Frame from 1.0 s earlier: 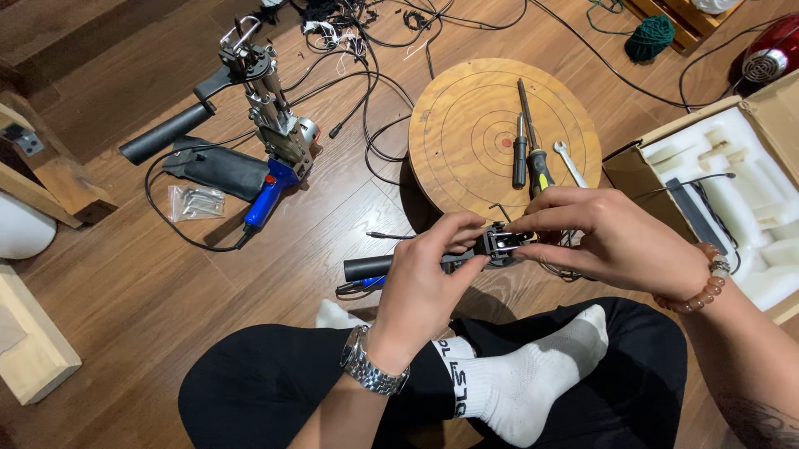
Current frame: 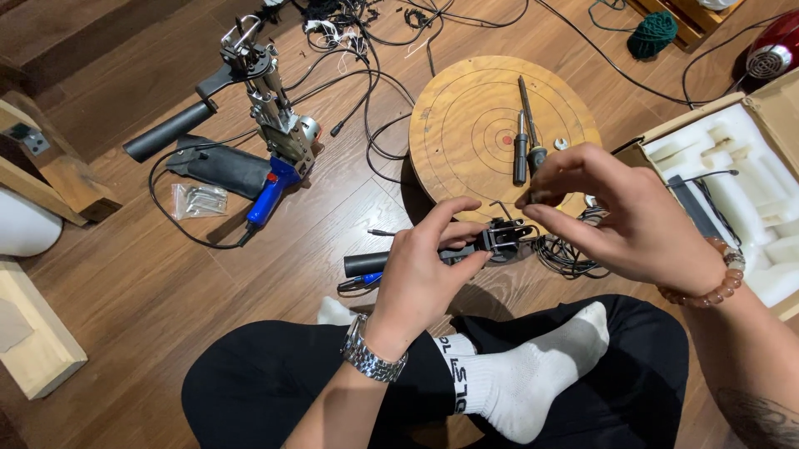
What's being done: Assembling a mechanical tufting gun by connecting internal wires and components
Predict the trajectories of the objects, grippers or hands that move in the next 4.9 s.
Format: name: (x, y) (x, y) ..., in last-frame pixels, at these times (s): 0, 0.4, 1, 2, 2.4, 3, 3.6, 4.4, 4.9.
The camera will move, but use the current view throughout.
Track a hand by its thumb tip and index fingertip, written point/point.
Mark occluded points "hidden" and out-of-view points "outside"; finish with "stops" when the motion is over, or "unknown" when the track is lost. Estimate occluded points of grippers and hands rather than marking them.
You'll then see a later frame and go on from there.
black metal tufting gun foot bracket: (504, 236) (480, 247) (460, 253) (488, 245) (501, 242) (514, 238) stops
left hand: (488, 255)/(481, 208) (483, 261)/(474, 193) (476, 267)/(460, 189) (484, 263)/(461, 189) (488, 263)/(468, 190) (489, 253)/(455, 196) (489, 253)/(453, 193) (493, 251)/(455, 191) (488, 245)/(457, 204)
right hand: (532, 218)/(539, 188) (489, 248)/(451, 237) (483, 248)/(490, 251) (511, 256)/(495, 258) (515, 256)/(486, 249) (510, 260)/(487, 249) (502, 263)/(491, 229) (499, 263)/(489, 240) (495, 264)/(486, 239)

